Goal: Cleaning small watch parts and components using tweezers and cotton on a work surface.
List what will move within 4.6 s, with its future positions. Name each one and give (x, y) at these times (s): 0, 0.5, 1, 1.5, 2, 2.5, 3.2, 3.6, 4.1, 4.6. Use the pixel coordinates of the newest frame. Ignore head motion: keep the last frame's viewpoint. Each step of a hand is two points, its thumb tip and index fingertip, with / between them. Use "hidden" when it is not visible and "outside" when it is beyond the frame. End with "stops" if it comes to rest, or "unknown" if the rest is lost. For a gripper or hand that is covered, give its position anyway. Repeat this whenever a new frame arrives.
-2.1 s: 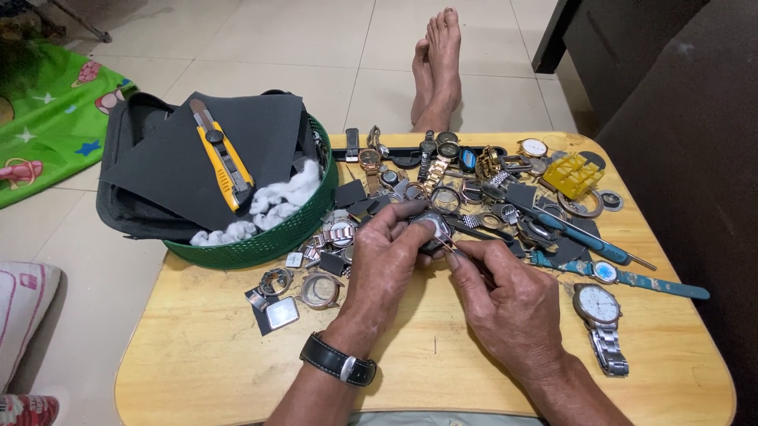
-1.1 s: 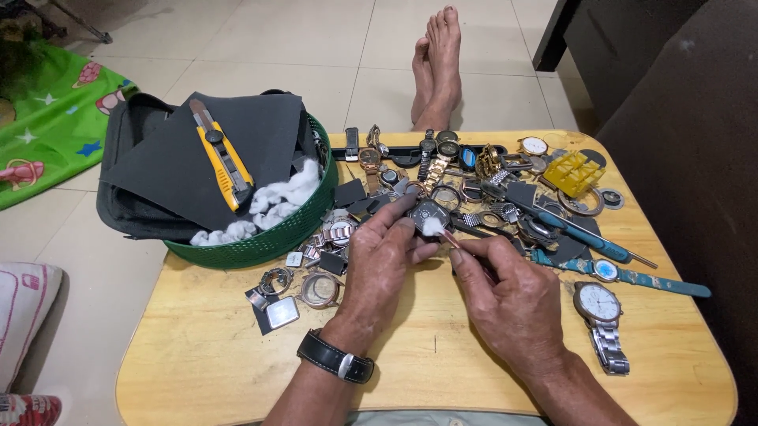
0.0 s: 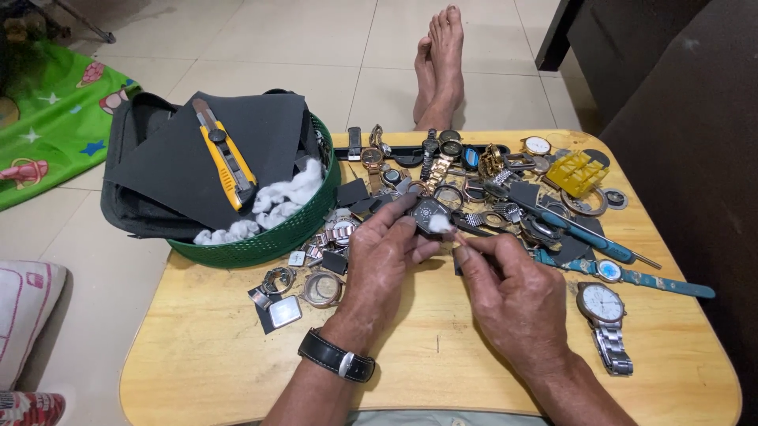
black-dial wristwatch: (431, 217) (442, 231) (434, 218) (433, 219) (433, 218) (441, 223) (435, 216) (441, 222) stops
pink tweezers with cotton wad: (457, 237) (458, 228) (454, 239) (466, 232) (461, 234) (468, 226) (458, 235) (470, 227) (455, 241) (453, 239)
left hand: (412, 224)/(413, 193) (426, 232)/(430, 203) (418, 225)/(415, 194) (415, 224)/(415, 194) (417, 224)/(415, 193) (423, 227)/(424, 196) (416, 221)/(415, 191) (424, 227)/(420, 196) (423, 227)/(426, 198) (423, 230)/(427, 201)
right hand: (461, 257)/(465, 247) (466, 248)/(469, 241) (458, 259)/(461, 249) (471, 252)/(475, 248) (467, 256)/(470, 248) (474, 246)/(477, 240) (464, 257)/(469, 248) (475, 248)/(479, 240) (461, 263)/(465, 253) (458, 263)/(462, 254)

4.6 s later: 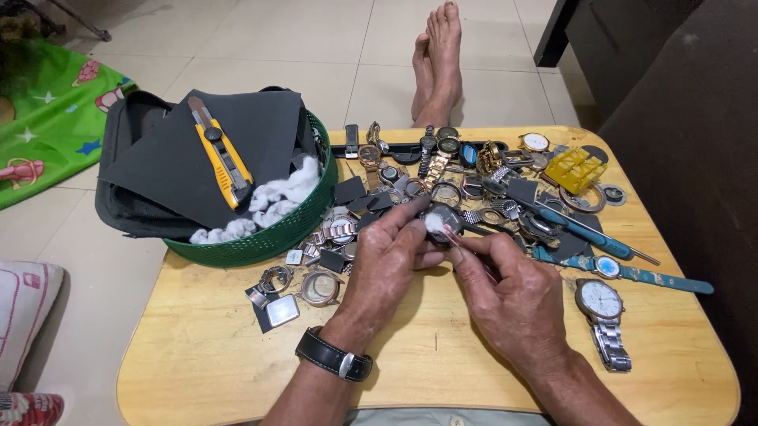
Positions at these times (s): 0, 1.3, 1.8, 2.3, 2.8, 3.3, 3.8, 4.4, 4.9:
black-dial wristwatch: (442, 224) (444, 223) (434, 185) (408, 150) (406, 153) stops
white-dial watch with steel bracelet: (599, 299) (599, 299) (599, 299) (599, 299) (599, 299) (557, 287) (548, 292) (467, 234) (465, 234)
pink tweezers with cotton wad: (451, 235) (452, 228) (479, 216) (480, 218) (596, 210) (589, 210) (573, 211) (493, 233) (482, 233)
left hand: (422, 227)/(426, 198) (426, 228)/(428, 197) (417, 181)/(421, 159) (393, 155)/(399, 140) (426, 161)/(430, 138) (549, 304)/(539, 286) (548, 315)/(521, 281) (461, 218)/(462, 231) (467, 255)/(455, 218)
right hand: (457, 259)/(461, 251) (458, 252)/(460, 243) (481, 238)/(488, 230) (480, 239)/(486, 228) (600, 237)/(613, 236) (582, 236)/(587, 234) (571, 236)/(574, 233) (498, 261)/(502, 253) (488, 254)/(494, 248)

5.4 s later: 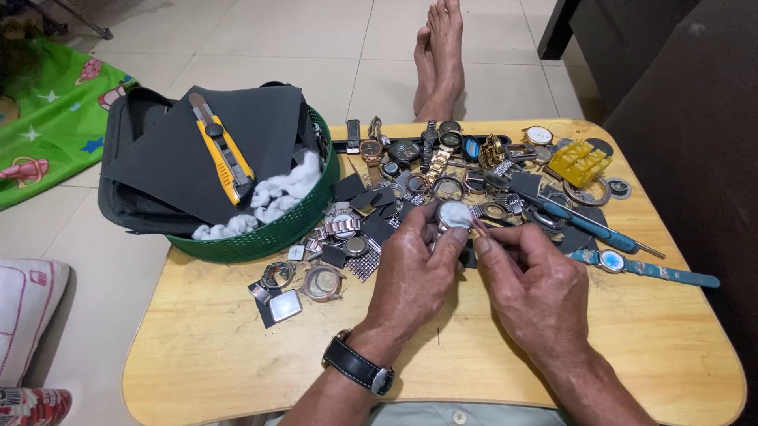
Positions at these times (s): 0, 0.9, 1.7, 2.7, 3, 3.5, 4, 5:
pink tweezers with cotton wad: (476, 227) (488, 224) (480, 224) (473, 231) (491, 222) (478, 229) (493, 221) (473, 240)
left hand: (460, 235)/(445, 206) (459, 243)/(451, 203) (458, 241)/(452, 201) (455, 241)/(449, 202) (458, 241)/(449, 200) (453, 236)/(443, 196) (456, 239)/(450, 197) (445, 220)/(451, 216)
right hand: (483, 248)/(490, 238) (491, 241)/(499, 236) (484, 244)/(491, 237) (478, 251)/(484, 244) (496, 241)/(504, 234) (486, 254)/(492, 245) (499, 240)/(505, 235) (480, 263)/(490, 246)

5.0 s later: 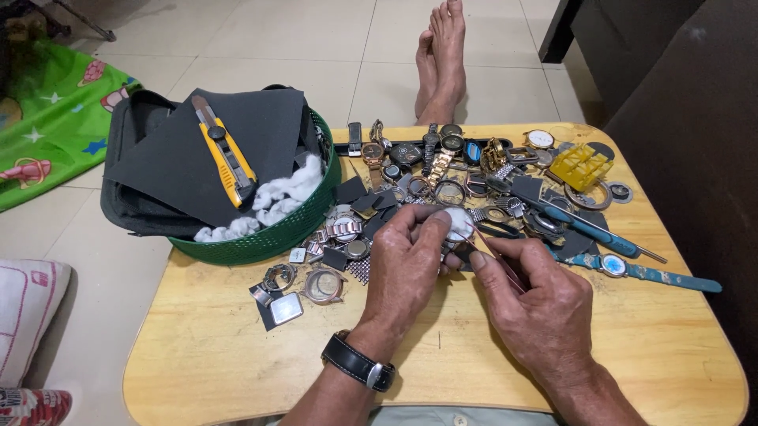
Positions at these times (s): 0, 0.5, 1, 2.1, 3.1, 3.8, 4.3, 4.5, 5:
pink tweezers with cotton wad: (474, 243) (478, 236) (473, 239) (484, 232) (495, 226) (491, 225) (482, 229) (480, 231) (477, 232)
left hand: (445, 222)/(451, 218) (451, 228)/(458, 215) (447, 231)/(454, 211) (448, 240)/(444, 203) (452, 241)/(448, 204) (449, 237)/(441, 201) (455, 243)/(451, 207) (453, 240)/(448, 202) (451, 235)/(446, 202)
right hand: (480, 266)/(491, 248) (483, 259)/(485, 246) (480, 261)/(484, 246) (489, 253)/(492, 245) (498, 245)/(504, 240) (495, 247)/(501, 240) (486, 249)/(491, 240) (485, 253)/(489, 243) (484, 256)/(488, 244)

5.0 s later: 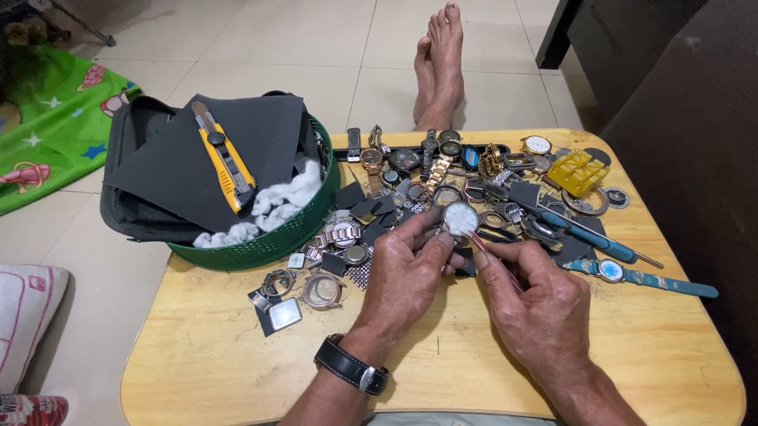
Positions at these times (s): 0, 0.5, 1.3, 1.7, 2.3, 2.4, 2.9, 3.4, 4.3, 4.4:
pink tweezers with cotton wad: (476, 240) (482, 238) (488, 230) (491, 235) (491, 230) (486, 236) (480, 236) (480, 245) (486, 241) (485, 240)
right hand: (483, 264)/(487, 252) (486, 257)/(491, 248) (492, 251)/(500, 242) (497, 256)/(502, 250) (494, 250)/(501, 241) (490, 259)/(495, 252) (484, 257)/(488, 247) (486, 269)/(490, 257) (489, 263)/(494, 255) (490, 261)/(495, 255)

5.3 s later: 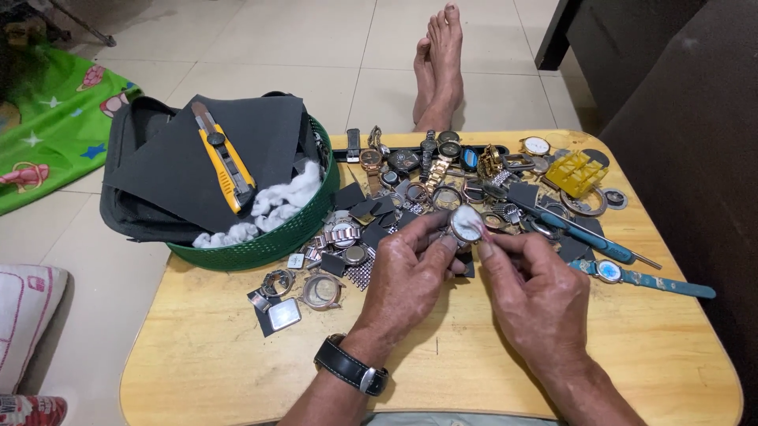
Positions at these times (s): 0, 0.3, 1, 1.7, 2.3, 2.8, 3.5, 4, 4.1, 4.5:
right hand: (487, 252)/(491, 247) (488, 263)/(491, 255) (492, 255)/(497, 250) (497, 249)/(504, 241) (480, 264)/(485, 253) (497, 247)/(505, 239) (485, 262)/(490, 252) (485, 252)/(489, 245) (491, 247)/(497, 240) (495, 246)/(502, 237)

